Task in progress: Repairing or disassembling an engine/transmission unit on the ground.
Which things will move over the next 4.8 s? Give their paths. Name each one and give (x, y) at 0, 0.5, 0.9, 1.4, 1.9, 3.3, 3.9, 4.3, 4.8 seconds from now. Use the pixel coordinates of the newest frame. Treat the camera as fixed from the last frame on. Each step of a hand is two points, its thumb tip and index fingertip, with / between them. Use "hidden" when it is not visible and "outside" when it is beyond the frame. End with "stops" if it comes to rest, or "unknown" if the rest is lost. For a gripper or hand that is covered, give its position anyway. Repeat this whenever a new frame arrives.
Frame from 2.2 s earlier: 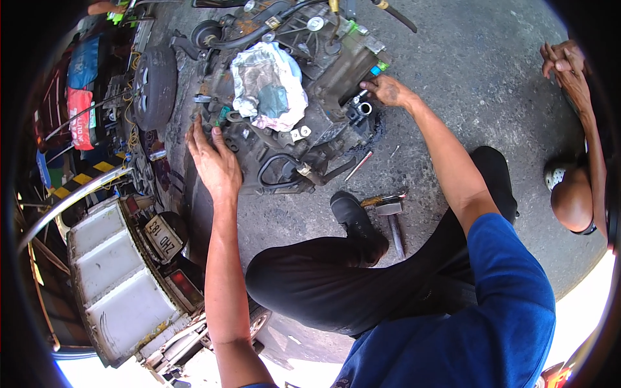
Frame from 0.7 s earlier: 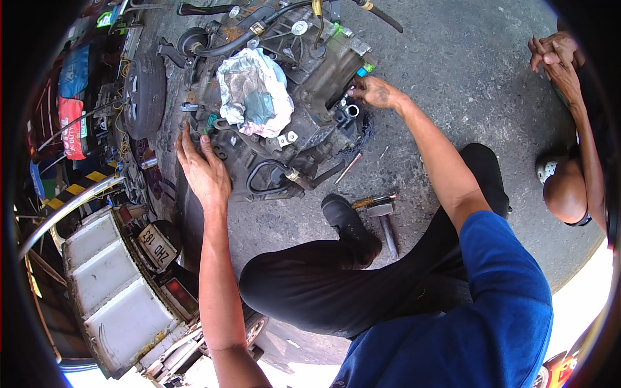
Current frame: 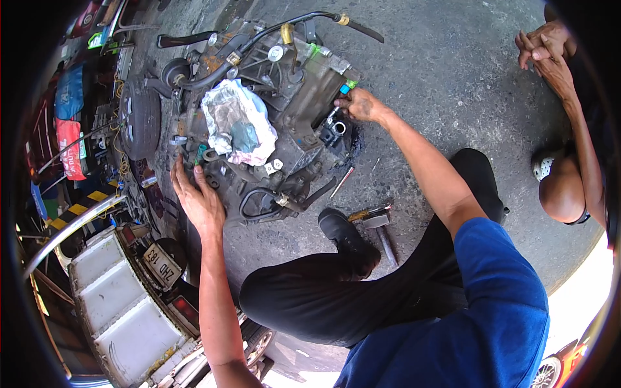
right hand: (337, 103)/(344, 106) (341, 108)/(342, 107) (340, 106)/(345, 108) (337, 104)/(343, 107) (339, 105)/(342, 106) (353, 113)/(347, 110) stops

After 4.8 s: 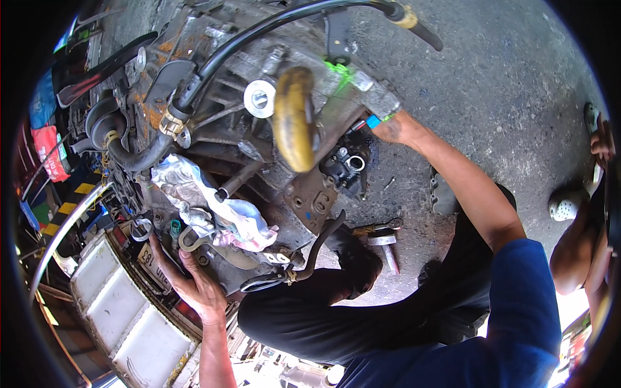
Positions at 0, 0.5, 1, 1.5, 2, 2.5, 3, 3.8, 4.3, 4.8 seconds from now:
small silver socket tool: hidden (349, 126) (348, 127) (354, 123) (349, 128) (343, 126) (341, 125) (359, 141) stops
right hand: (368, 117)/(358, 110) (358, 116)/(357, 113) (348, 113)/(354, 111) (359, 120)/(366, 112) (356, 121)/(356, 119) (345, 118)/(351, 119) (347, 115)/(348, 117) (356, 132)/(364, 136) (355, 132)/(364, 135) (357, 127)/(363, 132)

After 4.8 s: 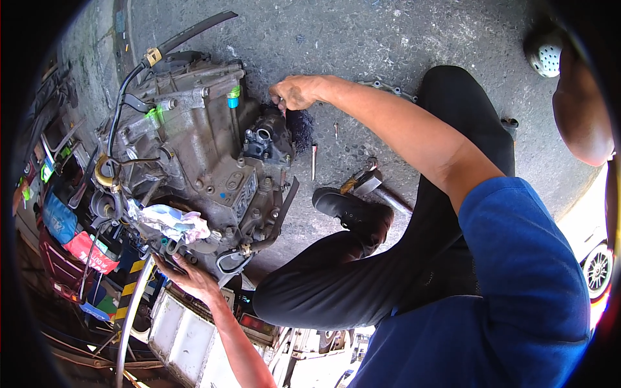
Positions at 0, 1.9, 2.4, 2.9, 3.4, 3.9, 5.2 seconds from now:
small silver socket tool: (283, 111) (284, 112) (284, 112) (284, 112) (284, 110) (281, 103) (272, 103)
right hand: (268, 105)/(283, 103) (268, 109)/(290, 107) (274, 110)/(288, 106) (276, 105)/(289, 108) (274, 108)/(290, 104) (271, 96)/(287, 101) (263, 98)/(278, 91)

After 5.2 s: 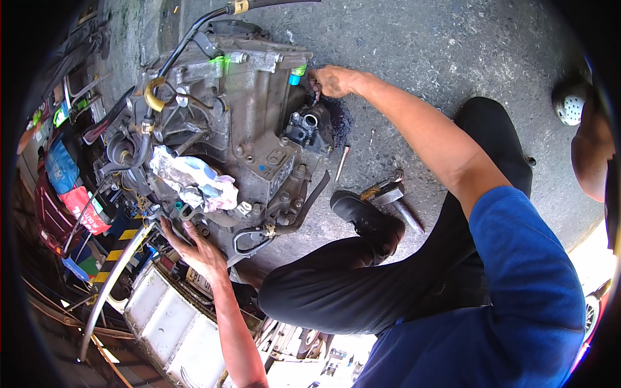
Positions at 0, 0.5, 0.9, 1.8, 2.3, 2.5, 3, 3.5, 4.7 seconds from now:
right hand: (309, 89)/(323, 87) (309, 87)/(322, 81) (310, 88)/(326, 84) (307, 87)/(321, 86) (311, 86)/(325, 86) (317, 86)/(330, 85) (315, 85)/(329, 83) (312, 88)/(326, 84) (317, 85)/(335, 81)

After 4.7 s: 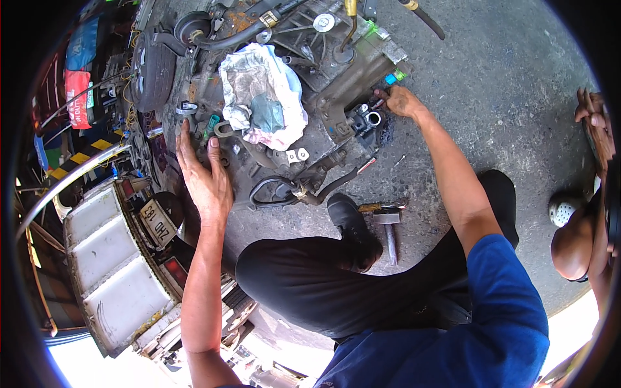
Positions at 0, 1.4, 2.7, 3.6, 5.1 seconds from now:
small silver socket tool: (378, 103) (379, 103) (393, 135) (385, 139) (370, 123)
right hand: (377, 95)/(391, 100) (378, 93)/(388, 95) (397, 129)/(398, 127) (387, 136)/(387, 136) (371, 121)/(376, 117)

